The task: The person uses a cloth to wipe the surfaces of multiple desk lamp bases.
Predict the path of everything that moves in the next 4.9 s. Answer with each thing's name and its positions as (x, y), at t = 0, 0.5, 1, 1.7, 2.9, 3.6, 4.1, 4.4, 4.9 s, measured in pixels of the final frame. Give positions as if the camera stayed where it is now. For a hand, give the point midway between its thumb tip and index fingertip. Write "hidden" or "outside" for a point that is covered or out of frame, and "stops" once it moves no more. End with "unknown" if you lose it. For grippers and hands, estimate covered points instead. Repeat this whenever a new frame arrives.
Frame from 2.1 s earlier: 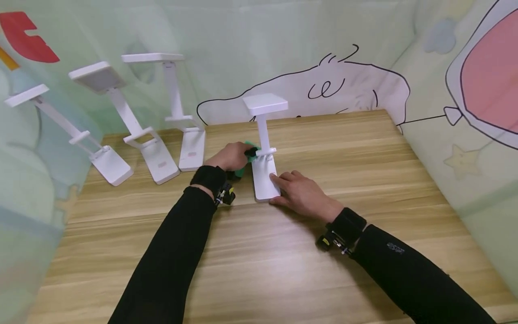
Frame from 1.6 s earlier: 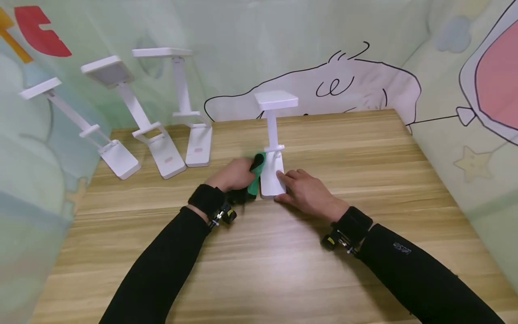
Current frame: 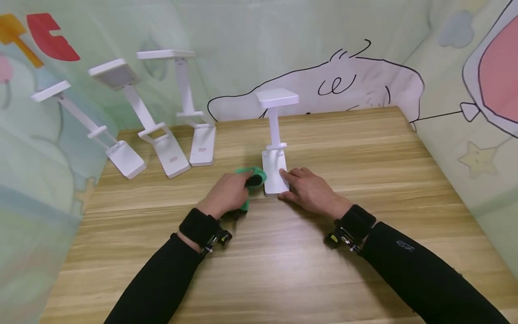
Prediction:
green and black cloth: (251, 181) (259, 194) (270, 207) (263, 206) (256, 194) (267, 187) (276, 186) (260, 188) (257, 177)
left hand: (257, 179) (268, 176) (280, 190) (265, 188) (262, 186) (275, 193) (283, 199) (267, 195) (262, 164)
right hand: (286, 183) (285, 183) (287, 182) (287, 180) (287, 181) (292, 180) (295, 177) stops

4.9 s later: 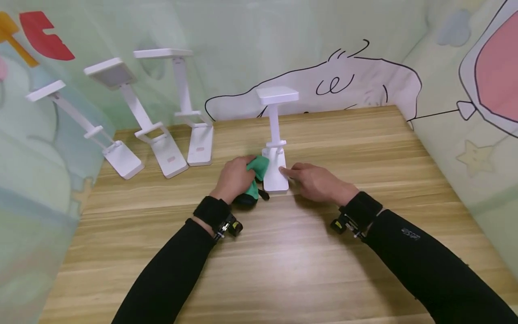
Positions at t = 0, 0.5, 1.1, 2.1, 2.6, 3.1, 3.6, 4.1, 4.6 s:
green and black cloth: (256, 176) (257, 199) (237, 190) (241, 189) stops
white folding desk lamp: (275, 139) (275, 138) (275, 139) (283, 136) (301, 129) (324, 121) (344, 111) (347, 106) (349, 104)
left hand: (261, 164) (266, 186) (240, 180) (244, 179) stops
right hand: (295, 176) (290, 181) (276, 176) (279, 178) (295, 170) (314, 161) (331, 151) (335, 144) (338, 142)

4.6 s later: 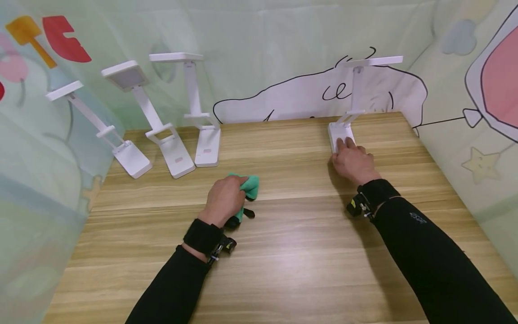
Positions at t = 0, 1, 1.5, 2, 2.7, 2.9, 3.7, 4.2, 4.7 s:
green and black cloth: (248, 191) (247, 188) (251, 180) (276, 175) (282, 175) (293, 173) (305, 167) stops
left hand: (250, 183) (247, 180) (253, 165) (270, 153) (274, 153) (257, 157) (224, 150) (223, 150) (229, 156)
right hand: (343, 146) (340, 158) (317, 155) (282, 161) (286, 162) (299, 159) (317, 168) stops

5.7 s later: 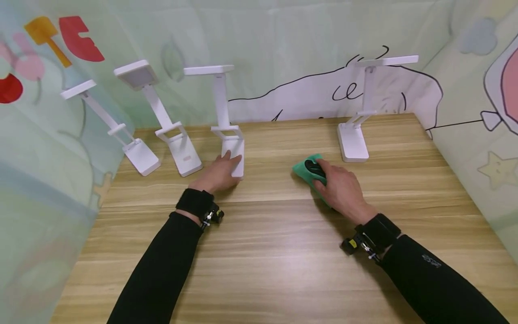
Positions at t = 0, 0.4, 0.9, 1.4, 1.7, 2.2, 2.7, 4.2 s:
green and black cloth: (310, 171) (310, 171) (311, 170) (316, 170) (318, 168) (319, 171) (287, 185) (312, 198)
white folding desk lamp: (223, 121) (232, 127) (249, 139) (272, 151) (287, 156) (292, 158) stops
left hand: (247, 167) (251, 173) (265, 186) (283, 199) (294, 205) (286, 203) stops
right hand: (321, 170) (322, 170) (323, 168) (329, 171) (331, 171) (330, 175) (296, 186) (317, 192)

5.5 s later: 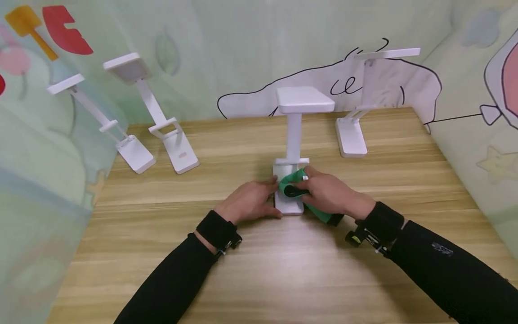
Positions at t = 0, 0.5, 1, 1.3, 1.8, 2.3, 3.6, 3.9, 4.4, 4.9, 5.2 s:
green and black cloth: (300, 190) (301, 182) (304, 188) (303, 188) (314, 176) (314, 201) (292, 173) (295, 197) (284, 180) (304, 174) (285, 189)
white folding desk lamp: (293, 153) (293, 152) (292, 152) (292, 152) (292, 151) (289, 149) (285, 144) (286, 143) (283, 137) stops
left hand: (288, 198) (286, 197) (286, 198) (287, 197) (286, 197) (285, 194) (282, 188) (282, 189) (280, 181) stops
right hand: (302, 192) (302, 177) (302, 184) (304, 188) (314, 166) (316, 201) (297, 176) (305, 203) (293, 187) (309, 184) (296, 194)

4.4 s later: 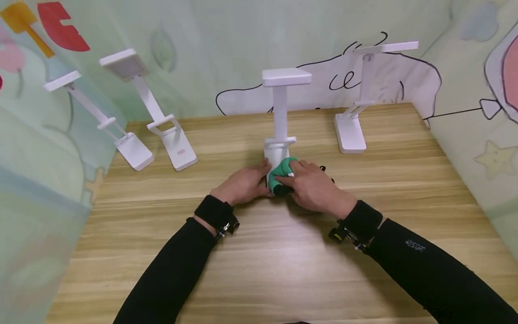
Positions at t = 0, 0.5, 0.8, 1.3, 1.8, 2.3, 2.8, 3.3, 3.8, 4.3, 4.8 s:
green and black cloth: (282, 176) (303, 171) (284, 185) (303, 149) (303, 183) (290, 158) (302, 177) (284, 185) (292, 185) (282, 190) (304, 186)
right hand: (291, 184) (307, 180) (294, 190) (306, 155) (310, 193) (295, 164) (307, 185) (284, 189) (298, 186) (289, 186) (305, 178)

